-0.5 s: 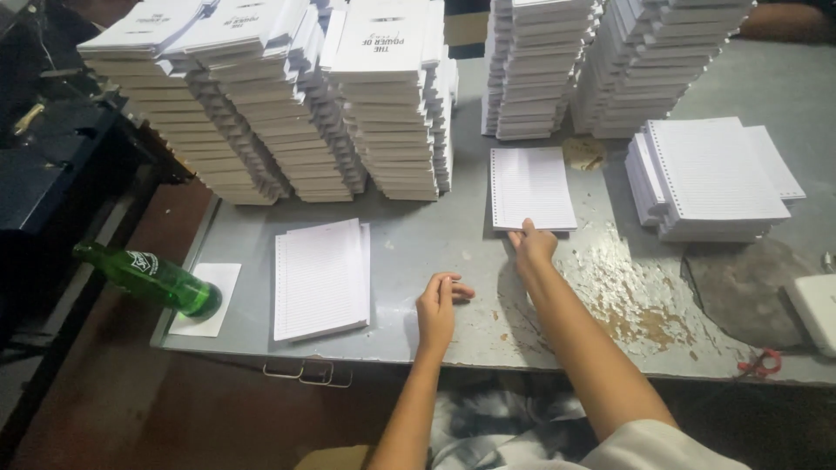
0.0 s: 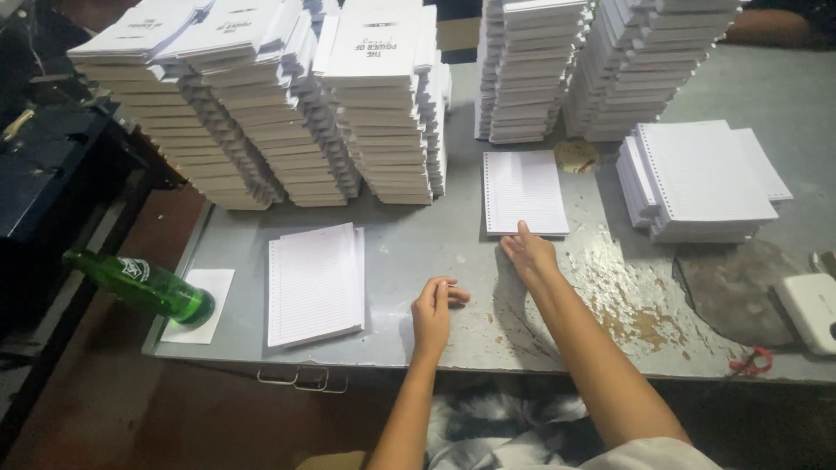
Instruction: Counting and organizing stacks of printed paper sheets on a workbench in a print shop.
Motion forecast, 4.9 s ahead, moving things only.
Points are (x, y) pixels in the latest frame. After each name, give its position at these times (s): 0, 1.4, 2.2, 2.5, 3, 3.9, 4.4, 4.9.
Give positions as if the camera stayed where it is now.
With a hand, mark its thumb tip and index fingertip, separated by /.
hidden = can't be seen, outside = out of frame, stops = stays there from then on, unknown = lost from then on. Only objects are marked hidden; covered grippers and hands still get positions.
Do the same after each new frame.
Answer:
punched lined paper stack: (705, 171) (728, 150) (530, 385) (522, 379) (529, 324) (532, 338) (528, 332) (546, 329)
left hand: (443, 283)/(456, 285) (441, 288)/(454, 286) (479, 392)/(477, 376) (465, 389)/(459, 377) (479, 345)/(464, 333) (489, 343)/(475, 331) (490, 341)/(479, 331) (459, 343)/(467, 322)
right hand: (522, 226)/(524, 237) (776, 173)/(773, 183) (613, 400)/(601, 406) (580, 397)/(571, 381) (590, 342)/(594, 317) (599, 349)/(593, 331) (593, 349)/(579, 324) (584, 361)/(578, 347)

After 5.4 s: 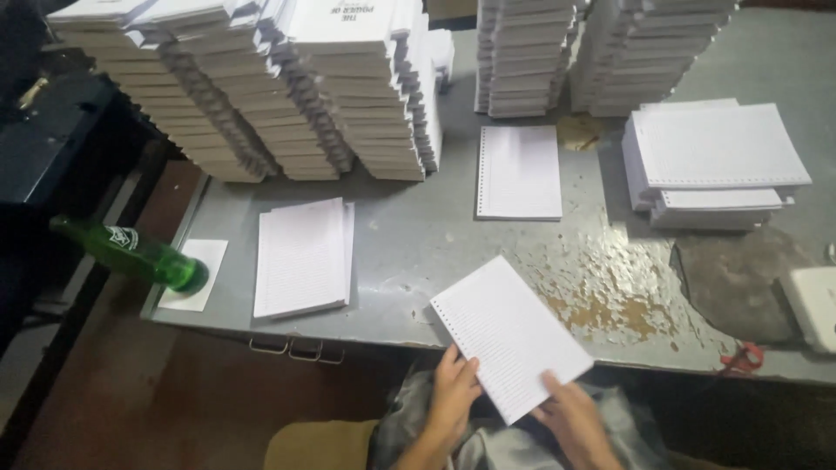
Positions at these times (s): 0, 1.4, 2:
punched lined paper stack: (511, 338) (515, 354) (510, 365)
left hand: (477, 362)/(472, 345) (482, 365)/(464, 348) (476, 370)/(451, 340)

